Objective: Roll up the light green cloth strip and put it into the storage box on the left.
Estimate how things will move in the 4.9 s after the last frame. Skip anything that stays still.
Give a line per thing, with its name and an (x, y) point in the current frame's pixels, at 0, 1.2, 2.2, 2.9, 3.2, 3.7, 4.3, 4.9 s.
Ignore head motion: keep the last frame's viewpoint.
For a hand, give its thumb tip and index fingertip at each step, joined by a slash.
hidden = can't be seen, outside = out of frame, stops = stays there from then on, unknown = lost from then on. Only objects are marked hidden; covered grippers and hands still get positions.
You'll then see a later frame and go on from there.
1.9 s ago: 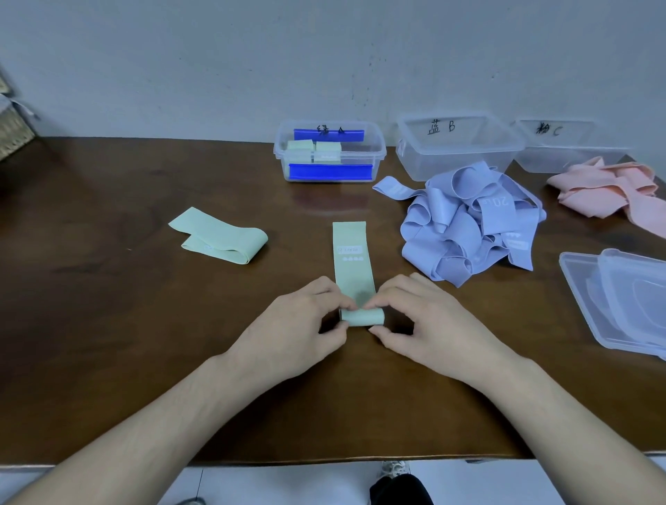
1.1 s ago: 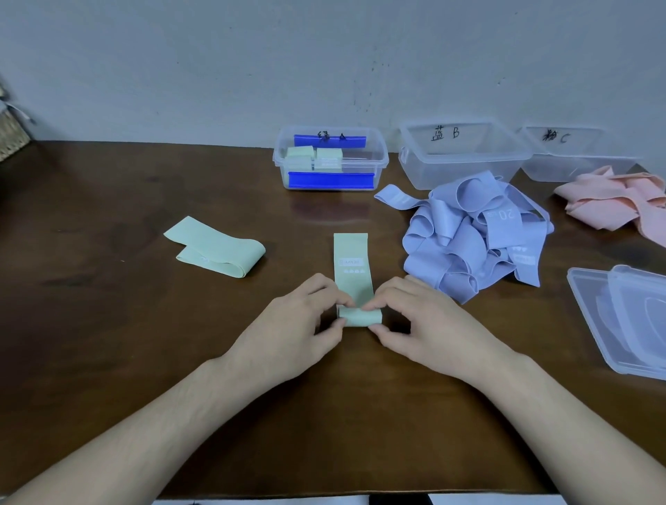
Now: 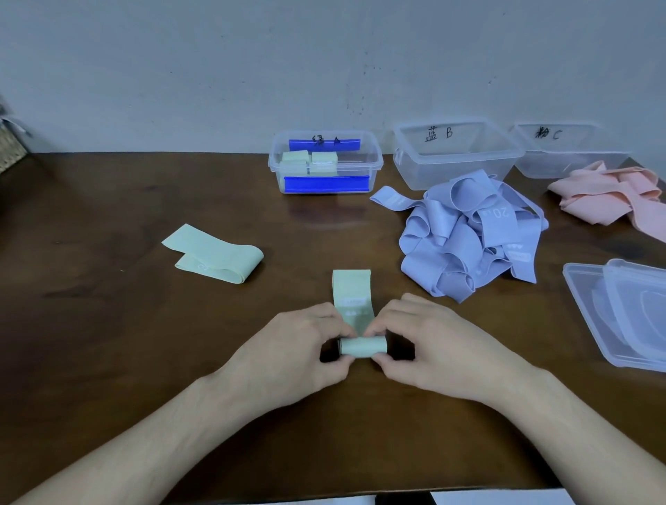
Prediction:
light green cloth strip: (358, 325) (356, 311) (353, 290) (355, 277) (358, 274) (374, 260) (446, 158) (407, 135)
left hand: (357, 353)/(364, 332) (346, 326)/(354, 306) (342, 303)/(352, 280) (338, 277)/(353, 243) (357, 269)/(364, 240) (373, 258)/(370, 209) (441, 167)/(443, 114) (364, 136)/(374, 136)
right hand: (376, 356)/(366, 342) (367, 331)/(358, 310) (362, 296)/(350, 273) (364, 291)/(359, 267) (352, 297)/(368, 278) (389, 276)/(387, 258) (452, 166)/(438, 147) (415, 144)/(405, 129)

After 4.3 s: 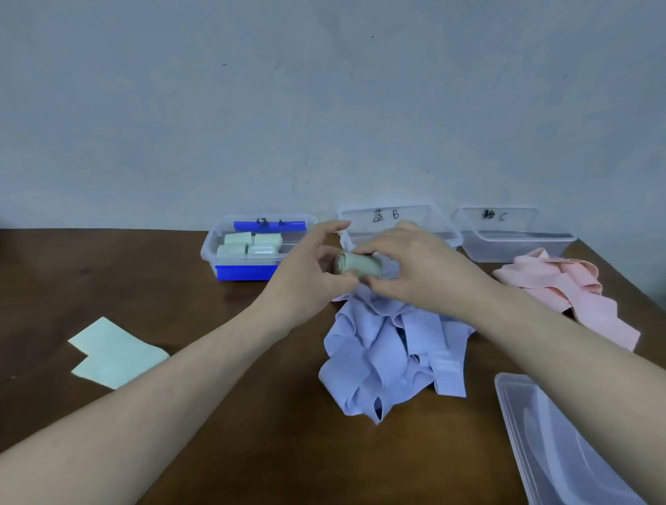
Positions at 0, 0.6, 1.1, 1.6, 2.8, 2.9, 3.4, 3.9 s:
light green cloth strip: (359, 264) (334, 229) (292, 234) (285, 240) stops
light green cloth strip: (117, 355) (117, 355) (117, 355) (117, 355) (117, 355) (117, 355) (117, 355) (91, 351)
left hand: (349, 278)/(350, 224) (290, 231)/(300, 231) (264, 233)/(270, 240) (263, 238)/(270, 249) (257, 237)/(268, 237) (255, 238)/(266, 236) (222, 287)/(236, 276) (166, 375)/(175, 330)
right hand: (360, 277)/(350, 254) (339, 242)/(331, 225) (295, 239)/(294, 230) (291, 240)/(295, 231) (288, 240)/(294, 225) (286, 237)/(291, 223) (275, 240)/(277, 241) (239, 306)/(248, 311)

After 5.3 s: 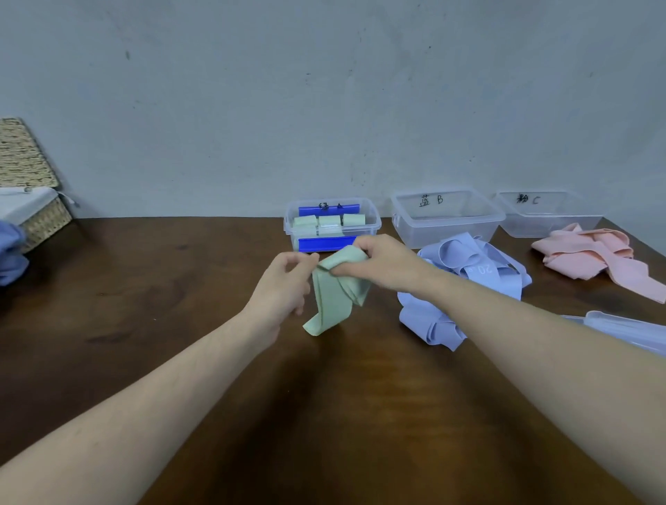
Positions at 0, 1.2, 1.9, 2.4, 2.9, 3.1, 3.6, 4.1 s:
light green cloth strip: (335, 288) (350, 333) (350, 332) (346, 336) (345, 339) (344, 338) (346, 335) (346, 330)
left hand: (315, 252)/(314, 262) (346, 286)/(347, 282) (374, 412)/(372, 382) (348, 408)/(355, 406) (352, 417)/(358, 406) (352, 406)/(358, 396) (354, 403)/(360, 393) (349, 387)/(350, 386)
right hand: (330, 269)/(348, 269) (356, 335)/(345, 343) (383, 399)/(370, 372) (373, 403)/(368, 403) (369, 417)/(362, 411) (368, 409)/(367, 403) (367, 412)/(361, 400) (365, 387)/(357, 382)

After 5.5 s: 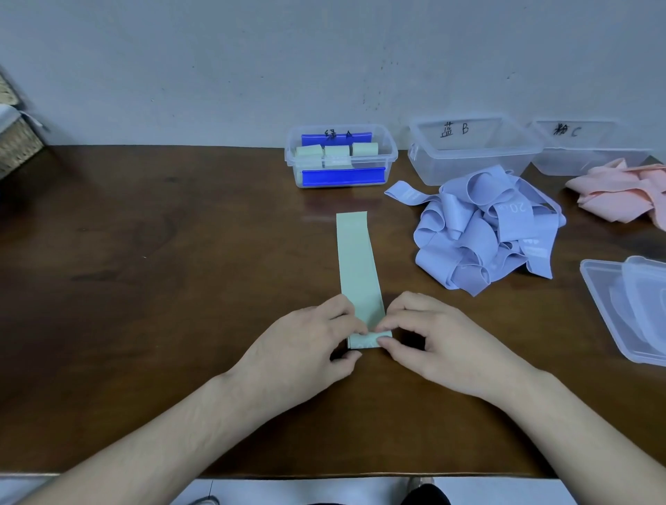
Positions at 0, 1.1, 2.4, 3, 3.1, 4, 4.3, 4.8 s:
light green cloth strip: (360, 282) (359, 271) (370, 289) (371, 282) (371, 281) (373, 276) (374, 296) (379, 315)
left hand: (365, 351)/(374, 329) (355, 319)/(367, 302) (360, 330)/(370, 312) (362, 315)/(373, 300) (363, 313)/(375, 297) (363, 303)/(372, 282) (368, 327)/(375, 309) (376, 341)/(381, 325)
right hand: (381, 341)/(372, 334) (377, 323)/(369, 310) (376, 337)/(372, 325) (379, 328)/(374, 311) (381, 323)/(374, 309) (383, 311)/(374, 291) (389, 332)/(379, 315) (392, 349)/(382, 326)

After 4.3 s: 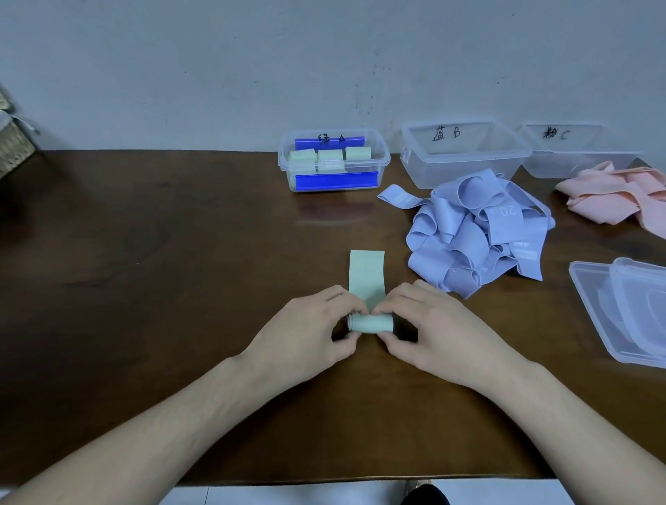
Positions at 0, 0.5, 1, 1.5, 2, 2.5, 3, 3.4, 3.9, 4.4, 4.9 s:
light green cloth strip: (367, 300) (372, 319) (372, 314) (372, 310) (373, 303) (372, 296) (372, 288) (372, 284) (372, 289) (372, 283) (373, 273)
left hand: (361, 331)/(368, 313) (369, 344)/(374, 329) (364, 338)/(373, 321) (362, 333)/(374, 313) (362, 315)/(373, 302) (359, 300)/(370, 289) (358, 301)/(369, 282) (360, 298)/(369, 276) (362, 294)/(373, 276) (365, 296)/(371, 268) (359, 275)/(372, 251)
right hand: (382, 336)/(372, 319) (385, 352)/(375, 329) (384, 338)/(372, 316) (381, 331)/(375, 313) (382, 323)/(376, 306) (380, 313)/(374, 289) (380, 305)/(374, 280) (378, 294)/(373, 275) (378, 295)/(369, 279) (377, 290)/(370, 274) (377, 282)/(371, 251)

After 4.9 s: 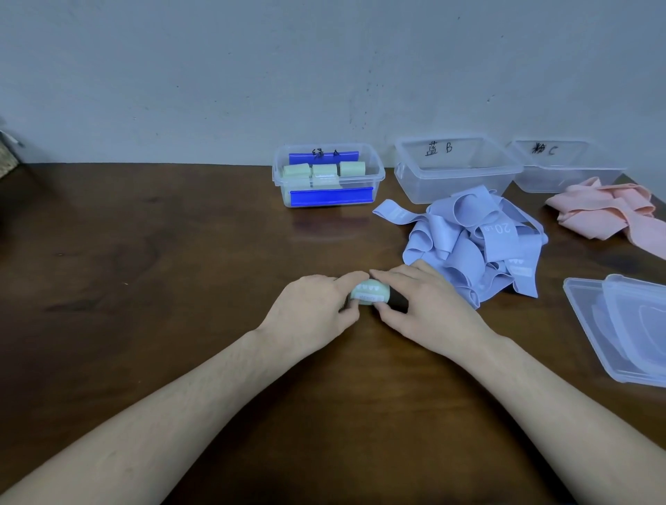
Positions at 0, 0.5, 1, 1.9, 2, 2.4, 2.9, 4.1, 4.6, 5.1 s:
light green cloth strip: (370, 293) (380, 288) (384, 291) (400, 206) (391, 197) (351, 162) (365, 143) (351, 180) stops
left hand: (357, 295)/(370, 270) (383, 292)/(379, 259) (395, 303)/(386, 251) (405, 209)/(388, 192) (393, 200)/(382, 184) (349, 170)/(349, 153) (328, 137)/(335, 132) (328, 166)/(341, 166) stops
right hand: (375, 302)/(368, 270) (376, 307)/(387, 287) (377, 317)/(384, 256) (410, 224)/(395, 192) (401, 207)/(388, 188) (349, 171)/(346, 157) (367, 152)/(360, 140) (346, 181)/(343, 175) (346, 179)/(346, 171) (348, 184)/(348, 169)

